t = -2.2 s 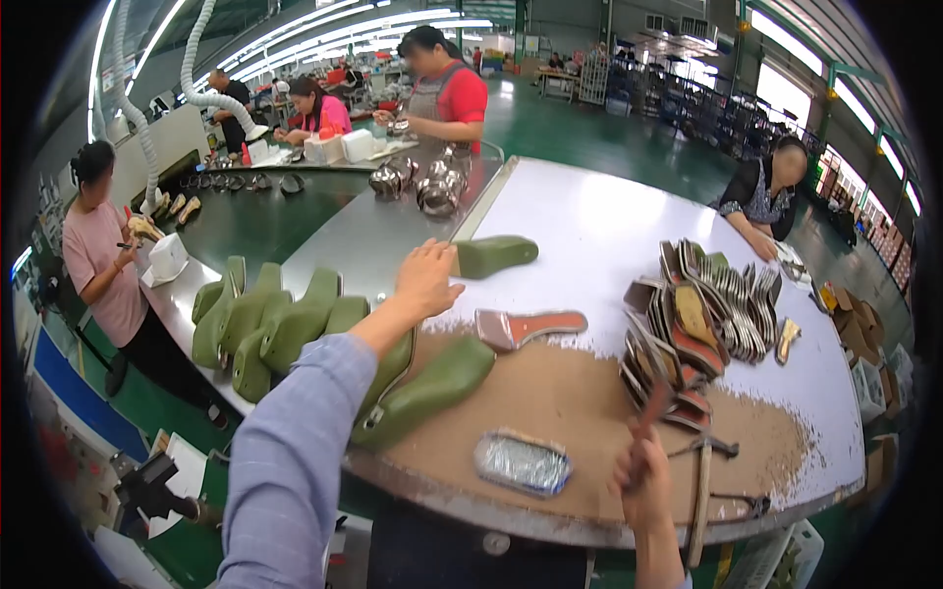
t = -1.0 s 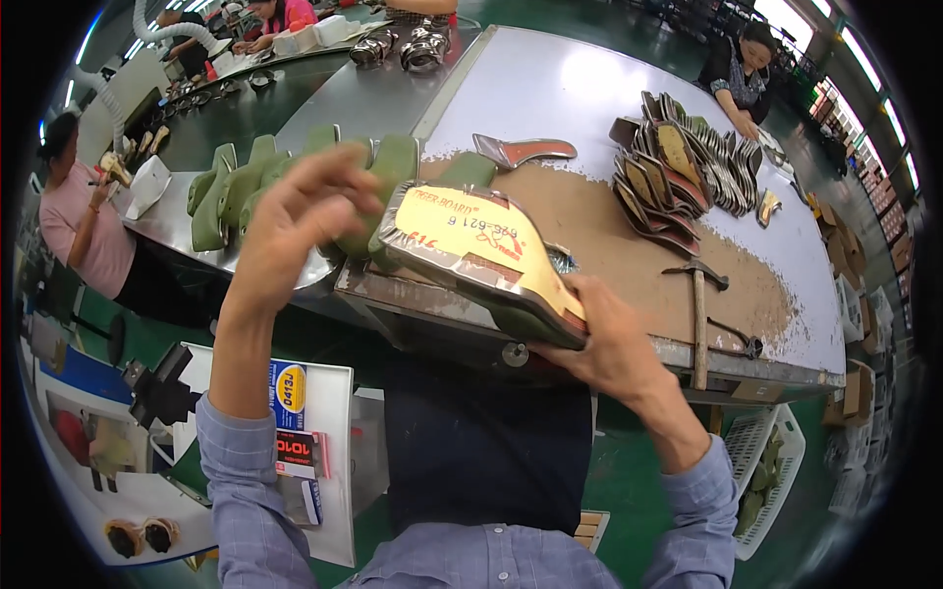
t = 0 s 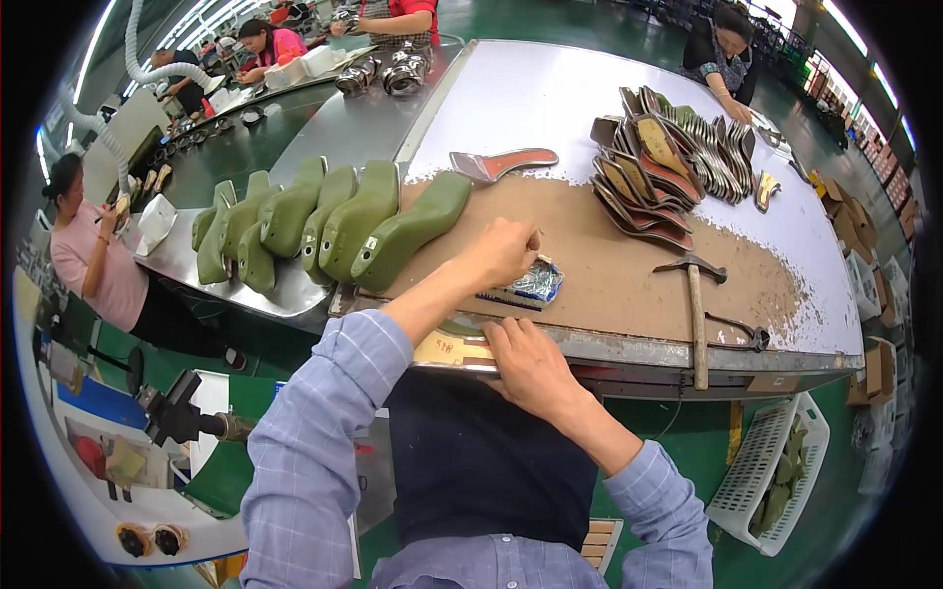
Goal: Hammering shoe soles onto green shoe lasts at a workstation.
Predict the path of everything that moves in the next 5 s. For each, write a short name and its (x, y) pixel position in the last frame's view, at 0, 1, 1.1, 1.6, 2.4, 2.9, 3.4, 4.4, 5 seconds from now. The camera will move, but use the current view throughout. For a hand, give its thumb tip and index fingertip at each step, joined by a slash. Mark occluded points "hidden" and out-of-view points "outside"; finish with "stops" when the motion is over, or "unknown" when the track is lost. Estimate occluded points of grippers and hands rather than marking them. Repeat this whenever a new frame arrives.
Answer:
green shoe last: (454, 336) (442, 347) (445, 348) (456, 353) (448, 351) (449, 352) (392, 247) (448, 252) (448, 252)
red and tan shoe sole: (504, 162) (504, 162) (504, 162) (504, 162) (504, 162) (504, 162) (504, 162) (497, 113) (750, 247)
wooden-handled hammer: (695, 312) (664, 331) (667, 338) (679, 352) (637, 297) (627, 304) (652, 306) stops
foil tray of nails: (530, 284) (530, 284) (530, 284) (530, 284) (530, 284) (530, 284) (514, 281) (538, 260) (553, 263)
left hand: (536, 254)/(533, 248) (510, 349)/(507, 343) (512, 349)/(508, 342) (486, 376)/(490, 330) (481, 376)/(485, 336) (482, 376)/(484, 332) (393, 260)/(356, 199) (464, 109)/(459, 97) (539, 126)/(532, 88)
right hand: (491, 371)/(491, 328) (672, 380)/(685, 338) (665, 400)/(686, 352) (662, 411)/(682, 365) (653, 386)/(662, 332) (652, 366)/(650, 329) (538, 313)/(555, 258) (527, 290)/(565, 247) (719, 282)/(746, 256)

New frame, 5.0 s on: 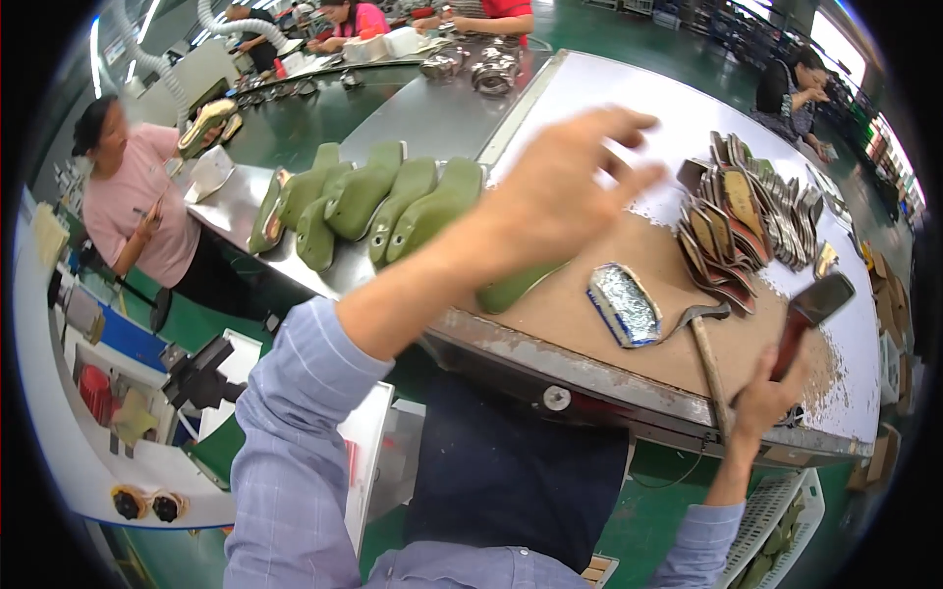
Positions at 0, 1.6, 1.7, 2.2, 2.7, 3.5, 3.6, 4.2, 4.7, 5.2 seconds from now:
green shoe last: (516, 286) (516, 286) (516, 286) (566, 238) (558, 240) (425, 225) (418, 226) (364, 212) stops
red and tan shoe sole: (803, 321) hidden hidden hidden hidden (759, 344) stops
green shoe last: hidden (513, 256) (517, 248) (508, 260) (503, 253) (399, 195) (392, 195) (348, 184) stops
green shoe last: (438, 211) (438, 211) (438, 211) (438, 211) (438, 211) (362, 193) (358, 194) (307, 195) stops
green shoe last: (401, 206) (401, 206) (401, 206) (401, 206) (401, 206) (332, 193) (327, 192) (281, 217) stops
green shoe last: (362, 191) (362, 191) (362, 191) (362, 191) (312, 175) (293, 123) (293, 123) (287, 148) (282, 181) hidden
green shoe last: (314, 236) (314, 236) (314, 236) (314, 236) (286, 174) (261, 159) (261, 159) (253, 177) hidden hidden
green shoe last: (306, 188) (266, 194) (242, 192) (242, 178) stops
green shoe last: (270, 212) (238, 196) (218, 191) (223, 182) (223, 182) hidden hidden hidden hidden hidden
left hand: (657, 175)/(651, 128) (261, 203)/(239, 213) (235, 200)/(219, 203) (359, 220)/(335, 215) (300, 209)/(278, 211) (346, 264)/(332, 229) (336, 258)/(323, 226) (288, 180)/(266, 191) (250, 222)/(235, 231) (508, 255)/(504, 254)
right hand: (770, 352)/(799, 331) (513, 301)/(538, 257) (509, 300)/(533, 263) (508, 297)/(533, 272) (495, 311)/(515, 270) (355, 283)/(382, 252) (345, 283)/(369, 252) (420, 294)/(434, 261) (398, 284)/(417, 258) (667, 259)/(667, 257)

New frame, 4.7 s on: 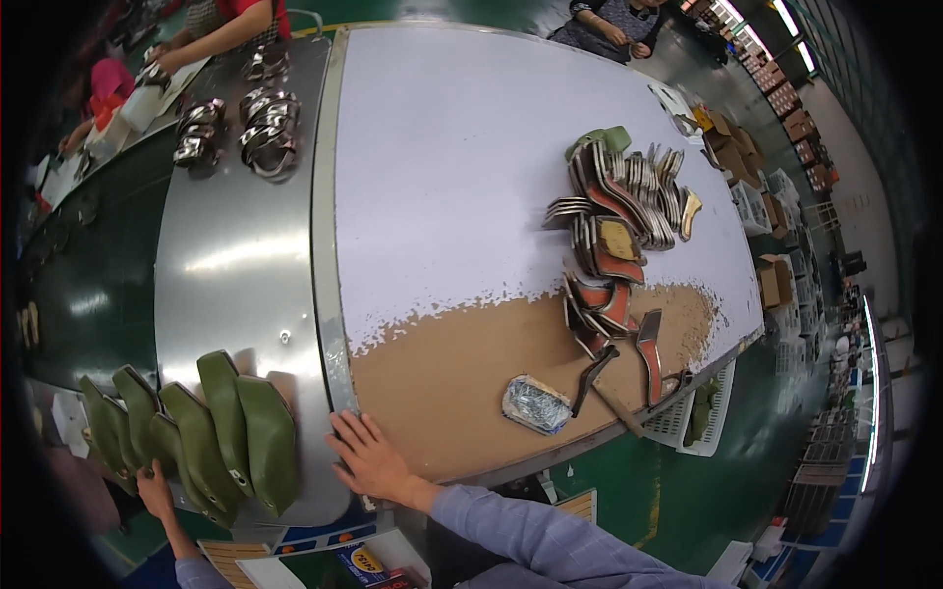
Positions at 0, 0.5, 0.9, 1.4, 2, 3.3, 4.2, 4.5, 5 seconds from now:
red and tan shoe sole: (650, 353) (650, 353) (650, 353) (650, 353) (650, 353) (536, 525) (483, 517) (486, 515) (507, 501)
green shoe last: (600, 143) (600, 143) (600, 143) (544, 103) (279, 389) (532, 544) (471, 490) (468, 493) (497, 484)
green shoe last: (140, 412) hidden hidden hidden hidden (184, 490) stops
left hand: (149, 459)/(145, 471) (421, 412)/(412, 405) (474, 416)/(453, 404) (494, 434)/(457, 435) (361, 368)/(301, 368) (548, 555)/(492, 510) (413, 521)/(385, 499) (437, 497)/(426, 485) (523, 383)/(511, 379)
right hand: (337, 466)/(330, 433) (580, 395)/(576, 384) (670, 198)/(659, 202) (538, 120)/(530, 102) (669, 285)/(668, 273) (556, 550)/(564, 516) (520, 486)/(501, 496) (511, 481)/(489, 487) (512, 483)/(492, 489)

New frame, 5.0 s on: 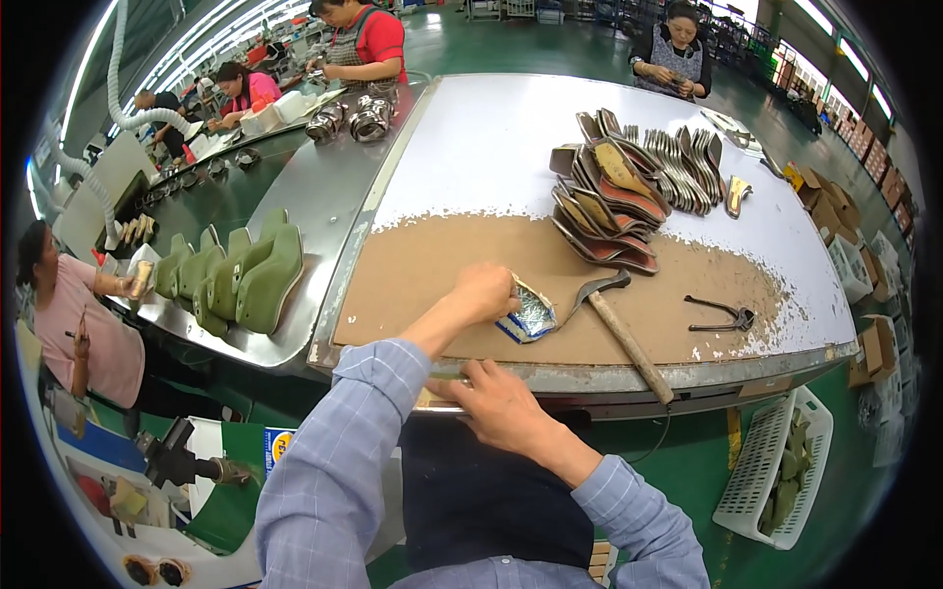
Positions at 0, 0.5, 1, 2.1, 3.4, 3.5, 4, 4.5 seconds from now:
red and tan shoe sole: (439, 398) (403, 393) (409, 394) (410, 395) (424, 394) stops
wooden-handled hammer: (622, 333) (622, 333) (609, 318) (547, 376) (665, 476) (666, 492) (647, 514) (648, 531)
green shoe last: (442, 384) (420, 376) (414, 401) (412, 400) (434, 394) stops
left hand: (516, 305)/(506, 303) (482, 308)/(486, 291) (465, 383)/(463, 377) (470, 395)/(461, 380) (467, 299)/(460, 293) (480, 317)/(477, 309) (549, 445)/(551, 437) (554, 413)/(555, 400)
right hand: (468, 407)/(431, 381) (463, 412)/(429, 381) (622, 361)/(622, 324) (592, 445)/(589, 406) (643, 518)/(658, 495) (644, 528)/(658, 510) (619, 537)/(637, 530) (618, 552)/(633, 548)

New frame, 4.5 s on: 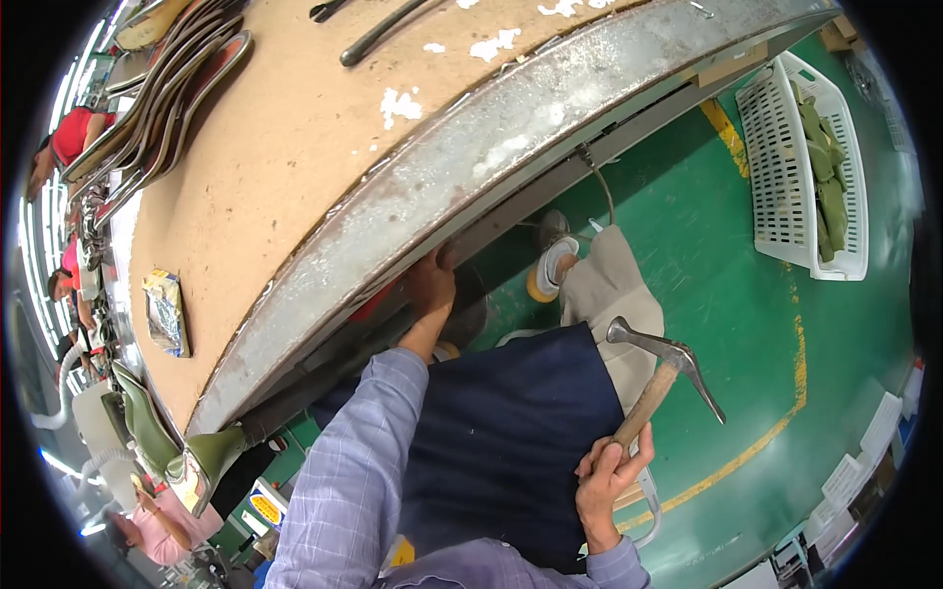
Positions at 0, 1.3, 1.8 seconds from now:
wooden-handled hammer: (651, 395) (624, 368) (578, 394)
left hand: (453, 255)/(443, 239) (360, 423)/(365, 415) (195, 494)/(187, 493)
right hand: (614, 445)/(643, 418) (605, 409)/(630, 375) (571, 443)/(598, 396)

